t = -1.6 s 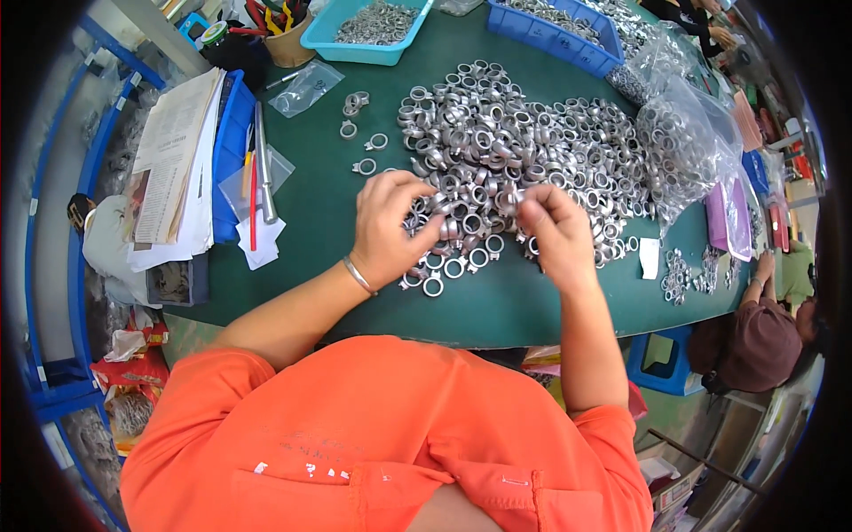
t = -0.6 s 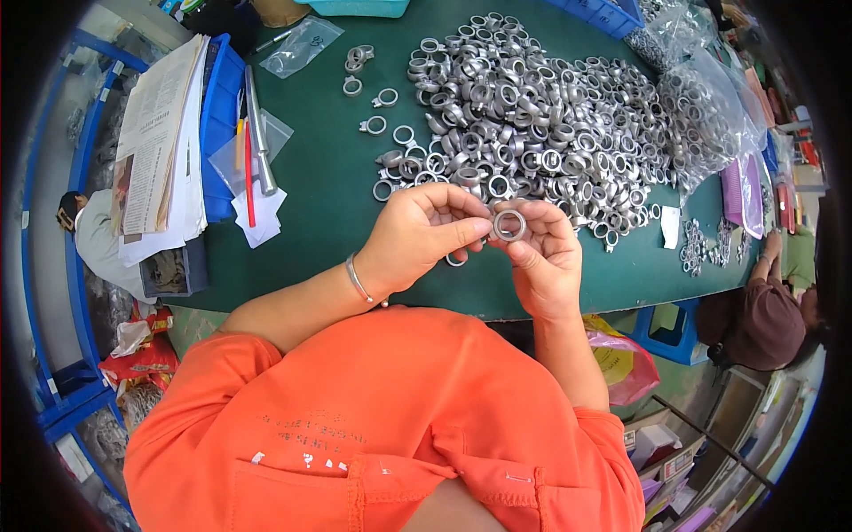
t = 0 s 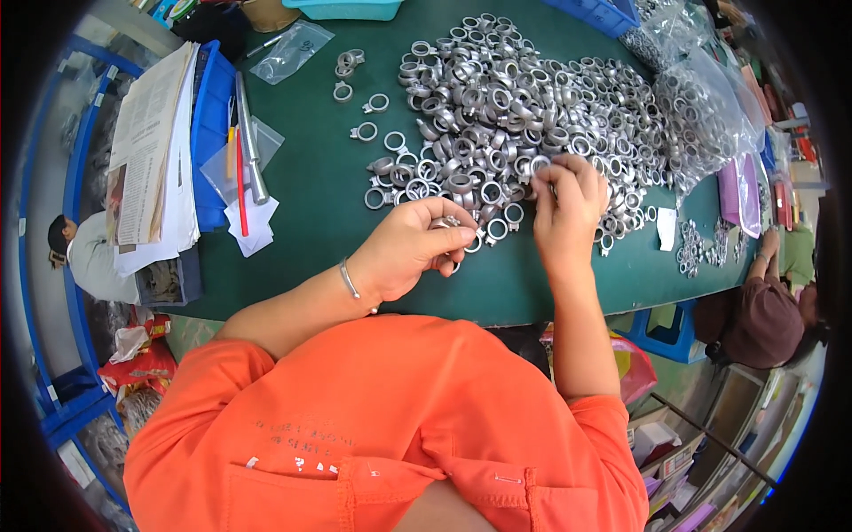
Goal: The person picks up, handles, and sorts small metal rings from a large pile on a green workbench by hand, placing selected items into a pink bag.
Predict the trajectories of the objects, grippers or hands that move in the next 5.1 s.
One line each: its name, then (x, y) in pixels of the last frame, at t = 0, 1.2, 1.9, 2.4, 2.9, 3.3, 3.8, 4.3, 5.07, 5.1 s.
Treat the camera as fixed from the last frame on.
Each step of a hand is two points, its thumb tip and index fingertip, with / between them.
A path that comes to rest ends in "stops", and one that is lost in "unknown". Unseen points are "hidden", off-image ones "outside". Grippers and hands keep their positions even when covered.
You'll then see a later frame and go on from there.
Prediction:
silver metal ring: (541, 168) (495, 240) (447, 239) (436, 234) (432, 235) (431, 233) (423, 264) hidden hidden hidden
silver metal ring: hidden hidden (491, 192) (484, 230) (478, 235) (482, 242) (445, 255) (423, 227) (430, 239) (431, 241)
left hand: (471, 228)/(473, 228) (473, 242)/(477, 229) (446, 244)/(462, 227) (475, 242)/(473, 239) (467, 244)/(468, 244) (465, 237)/(468, 237) (437, 219)/(460, 236) (450, 235)/(454, 228) (456, 244)/(467, 235) (454, 244)/(468, 237)
right hand: (541, 180)/(547, 172) (486, 255)/(526, 217) (501, 206)/(499, 195) (486, 244)/(493, 235) (476, 256)/(487, 223) (469, 260)/(506, 224) (482, 222)/(483, 207) (466, 243)/(469, 235) (473, 254)/(485, 235) (472, 255)/(481, 240)

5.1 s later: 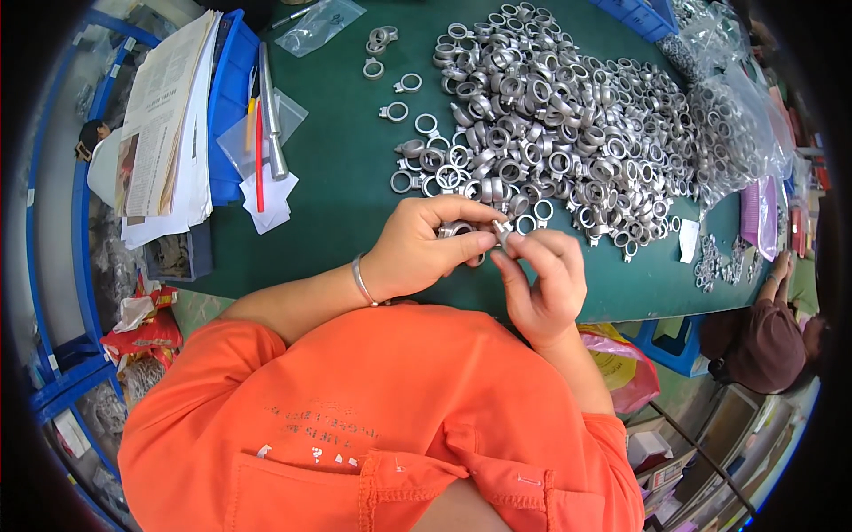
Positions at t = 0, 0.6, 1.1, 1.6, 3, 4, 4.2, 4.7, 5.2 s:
silver metal ring: (503, 234) (496, 213) hidden hidden hidden hidden hidden hidden hidden
left hand: (483, 236)/(497, 230) (478, 224)/(480, 222) (531, 210)/(532, 190) (426, 126)/(432, 118) (510, 262)/(516, 241) (501, 255)/(512, 244) (506, 246)/(520, 246) (495, 236)/(497, 235) (503, 264)/(510, 254)
right hand: (501, 250)/(514, 235) (495, 236)/(499, 231) (537, 178)/(491, 161) (657, 349)/(653, 348) (508, 269)/(533, 243) (526, 281)/(558, 286) (513, 280)/(530, 289) (530, 250)/(539, 245) (518, 268)/(530, 234)

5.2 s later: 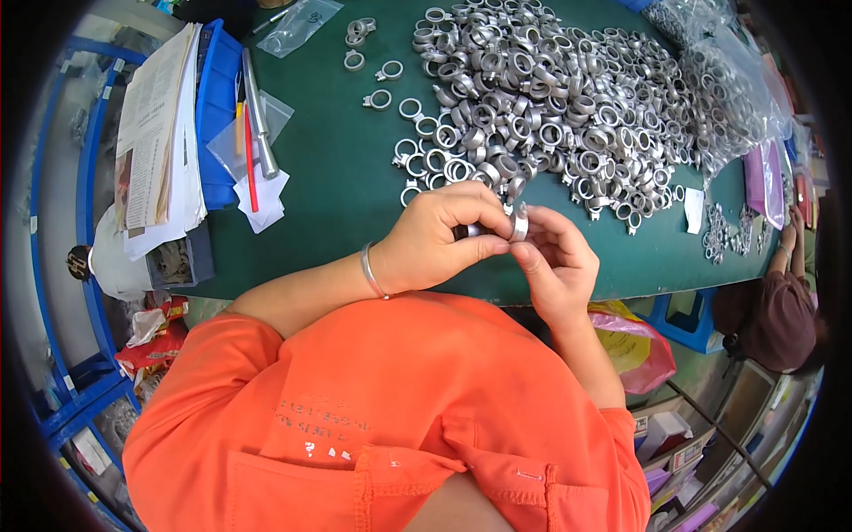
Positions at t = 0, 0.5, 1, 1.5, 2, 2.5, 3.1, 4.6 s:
silver metal ring: (519, 223) (521, 231) (455, 212) hidden hidden hidden hidden hidden
silver metal ring: hidden hidden (515, 193) (512, 221) (516, 227) (480, 224) (453, 216) hidden
silver metal ring: hidden hidden hidden hidden hidden hidden (505, 211) (467, 207)
left hand: (499, 244)/(506, 232) (498, 227)/(510, 217) (492, 222)/(491, 217) (497, 232)/(501, 229) (498, 240)/(500, 226) (475, 229)/(489, 219) (495, 233)/(494, 217) (485, 217)/(487, 205)
right hand: (516, 247)/(526, 211) (521, 249)/(534, 238) (513, 207)/(521, 199) (532, 220)/(515, 204) (505, 242)/(536, 210) (531, 190)/(532, 175) (506, 231)/(519, 210) (525, 207)/(525, 196)

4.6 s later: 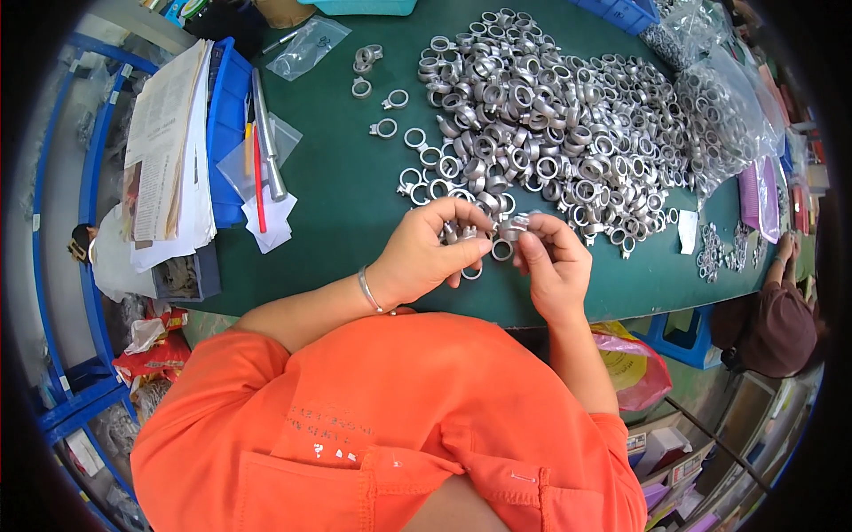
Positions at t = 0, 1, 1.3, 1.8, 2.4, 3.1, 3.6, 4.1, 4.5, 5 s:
silver metal ring: (514, 227) (489, 265) (467, 272) (475, 284) (471, 286) hidden hidden hidden hidden hidden
silver metal ring: hidden (535, 225) (535, 225) (514, 258) (510, 259) (514, 251) (581, 268) (611, 380) hidden hidden
left hand: (484, 244)/(486, 233) (474, 238)/(496, 237) (477, 241)/(481, 245) (498, 258)/(499, 256) (497, 263)/(494, 262) (491, 259)/(489, 243) (542, 267)/(548, 247) (375, 39)/(367, 33) (428, 120)/(423, 123) (496, 217)/(500, 208)
right hand: (522, 234)/(522, 224) (502, 285)/(494, 276) (535, 237)/(547, 211) (509, 268)/(517, 249) (505, 278)/(513, 250) (518, 269)/(522, 235) (602, 259)/(585, 243) (625, 369)/(620, 367) (581, 283)/(585, 274) (535, 261)/(538, 257)

